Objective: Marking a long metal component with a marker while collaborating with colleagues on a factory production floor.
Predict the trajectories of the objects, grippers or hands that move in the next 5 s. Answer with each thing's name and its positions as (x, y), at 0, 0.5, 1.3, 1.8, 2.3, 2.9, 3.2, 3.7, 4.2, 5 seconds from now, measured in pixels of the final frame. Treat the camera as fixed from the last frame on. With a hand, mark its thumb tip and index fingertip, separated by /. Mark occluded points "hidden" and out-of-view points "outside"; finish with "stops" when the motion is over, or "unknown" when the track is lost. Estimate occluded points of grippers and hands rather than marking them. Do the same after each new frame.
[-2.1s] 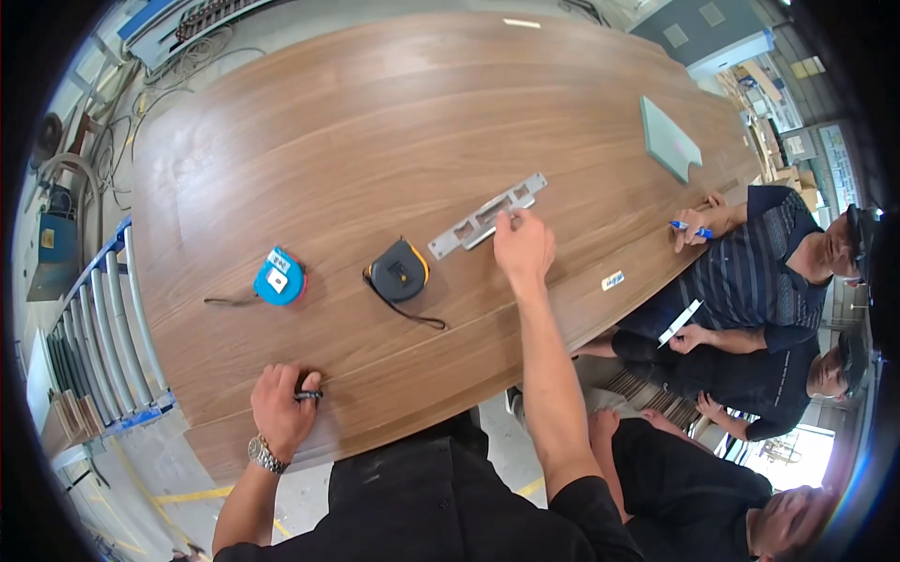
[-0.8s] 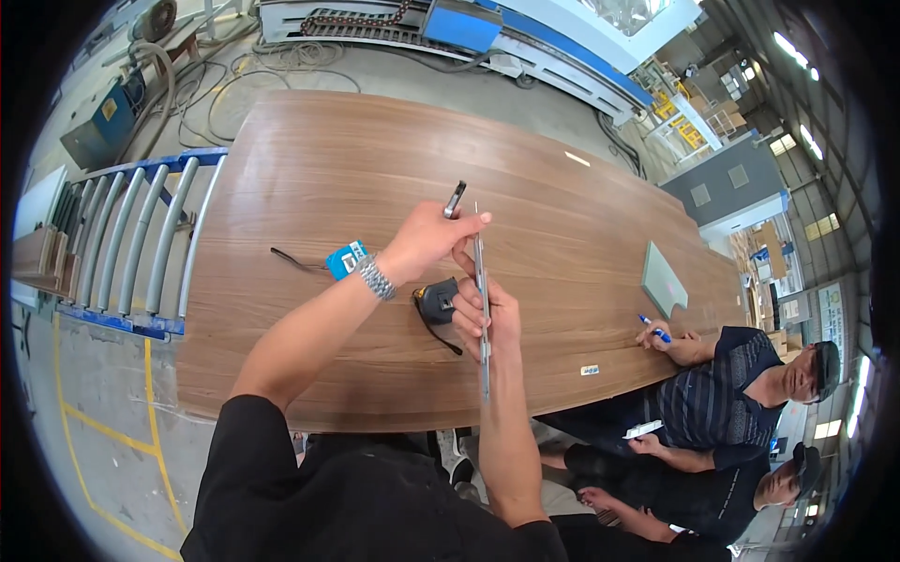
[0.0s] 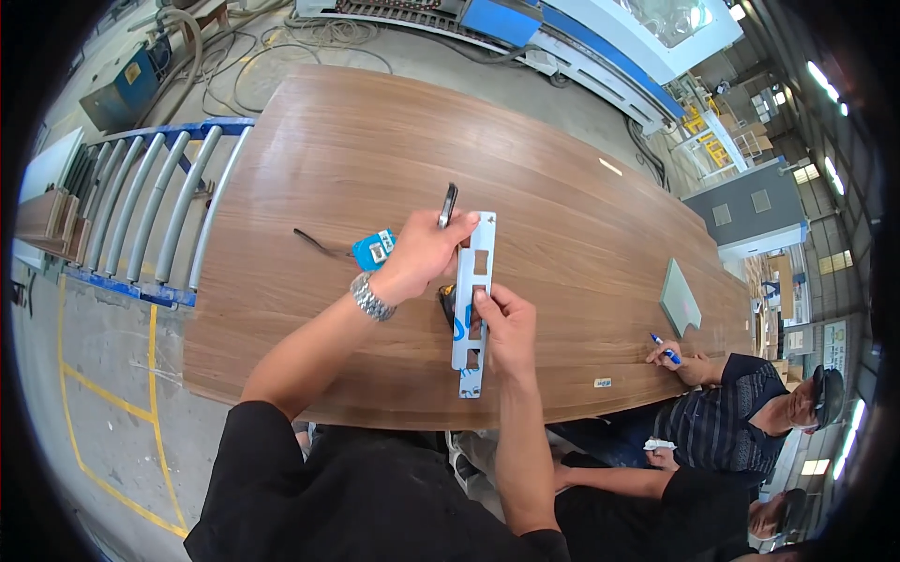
long metal strike plate: (474, 305) (472, 309) (469, 230) (501, 233) (486, 232) stops
black marker pen: (447, 207) (434, 262) (459, 210) (432, 264) (403, 326) (401, 322) (410, 326) (412, 356) (382, 359) (384, 344)
left hand: (478, 215)/(476, 235) (464, 288)/(464, 295) (458, 227)/(449, 225) (474, 251)/(454, 238) (408, 335)/(394, 323) (401, 328)/(393, 318) (404, 331)/(398, 322) (398, 358)/(408, 347) (367, 358)/(378, 347) (373, 347)/(377, 334)
right hand: (476, 291)/(463, 287) (490, 294)/(475, 286) (514, 365)/(523, 356) (520, 365)/(527, 357) (470, 466)/(470, 463) (419, 493)/(413, 490) (416, 485)/(411, 483) (416, 492)/(412, 489) (392, 484)/(387, 481) (413, 479)/(411, 475)

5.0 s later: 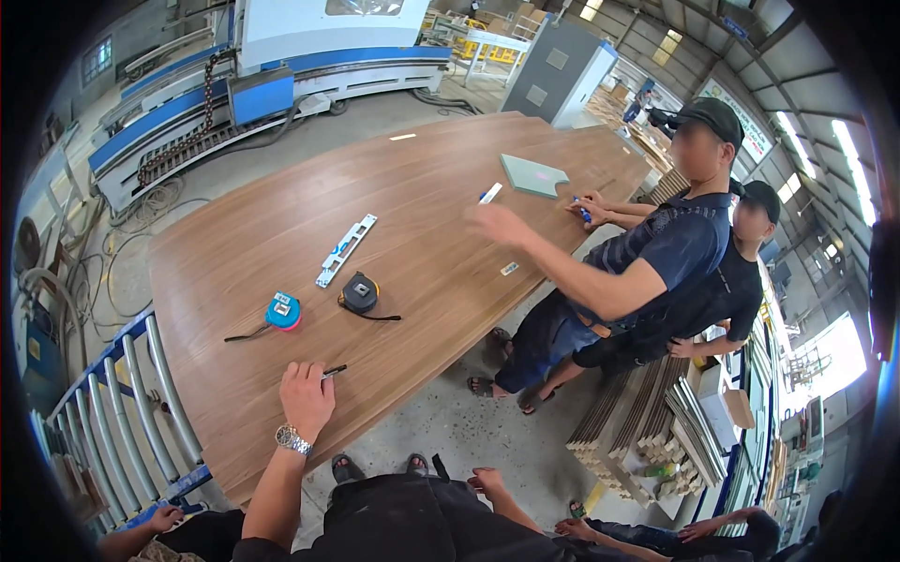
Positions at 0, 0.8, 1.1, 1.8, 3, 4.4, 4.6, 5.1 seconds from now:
black marker pen: (333, 371) (335, 375) (334, 376) (333, 376) (347, 412) (340, 429) (360, 442) (346, 437)
left hand: (329, 378)/(324, 368) (330, 381)/(325, 375) (330, 379)/(323, 377) (330, 379)/(324, 375) (352, 417)/(336, 389) (343, 433)/(329, 399) (365, 442)/(356, 418) (356, 436)/(349, 414)
right hand: (471, 469)/(469, 469) (454, 474)/(453, 474) (454, 479)/(452, 479) (453, 479)/(451, 480) (434, 453)/(432, 458) (438, 468)/(437, 471) (442, 472)/(441, 474) (442, 475)/(441, 478)

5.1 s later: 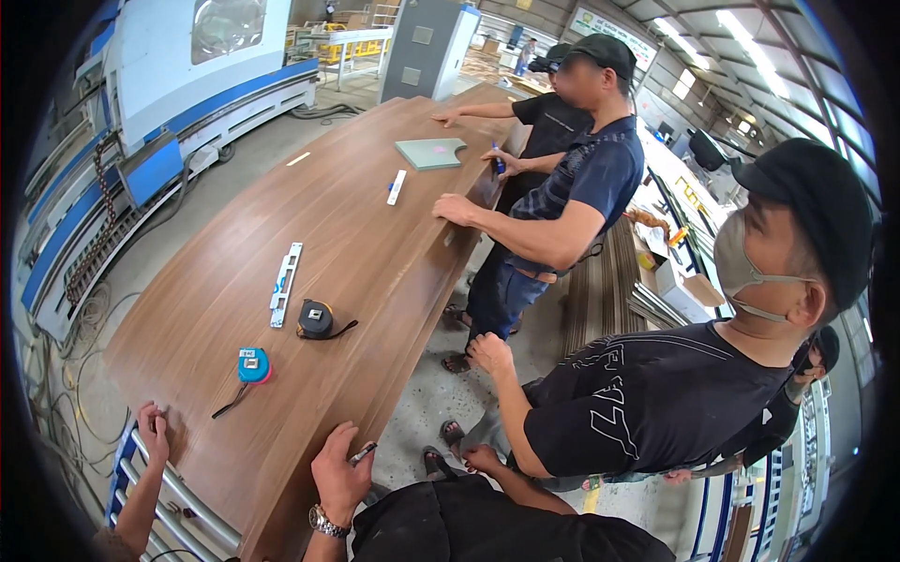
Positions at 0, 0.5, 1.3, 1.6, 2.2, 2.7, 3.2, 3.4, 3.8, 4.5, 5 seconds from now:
black marker pen: (361, 454) (376, 460) (314, 418) (320, 415) (317, 417) (318, 416) (319, 417) (320, 417) (323, 418) (264, 467) (283, 422)
long wooden door frame board: (432, 270) (424, 285) (421, 283) (413, 282) (388, 287) (388, 284) (389, 282) (390, 278) (393, 272) (441, 230) (452, 217)
left hand: (370, 449)/(354, 431) (393, 462)/(373, 442) (330, 428)/(303, 416) (334, 425)/(311, 415) (331, 427)/(311, 417) (332, 427)/(313, 416) (332, 427)/(313, 416) (335, 428)/(314, 417) (334, 428)/(319, 418) (265, 451)/(274, 463) (280, 410)/(275, 406)
right hand: (460, 455)/(460, 458) (462, 457)/(463, 461) (466, 458)/(465, 462) (468, 457)/(467, 460) (462, 456)/(462, 460) (463, 455)/(463, 458) (460, 454)/(461, 458) (452, 457)/(453, 461) (436, 448)/(442, 446) (435, 403)/(438, 410) (460, 396)/(465, 400)

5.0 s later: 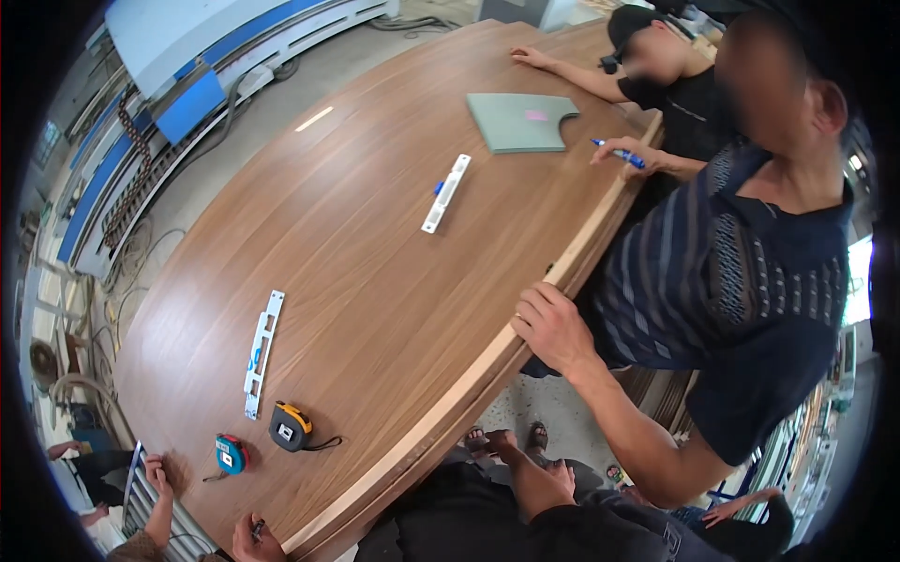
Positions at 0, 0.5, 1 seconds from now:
black marker pen: (257, 530) (351, 486) (438, 385)
long wooden door frame board: (495, 368) (495, 378) (489, 332)
left hand: (255, 516)/(250, 510) (366, 470)/(368, 456) (447, 375)/(443, 358)
right hand: (479, 437)/(483, 440) (506, 308)/(503, 313) (583, 391)/(577, 391)

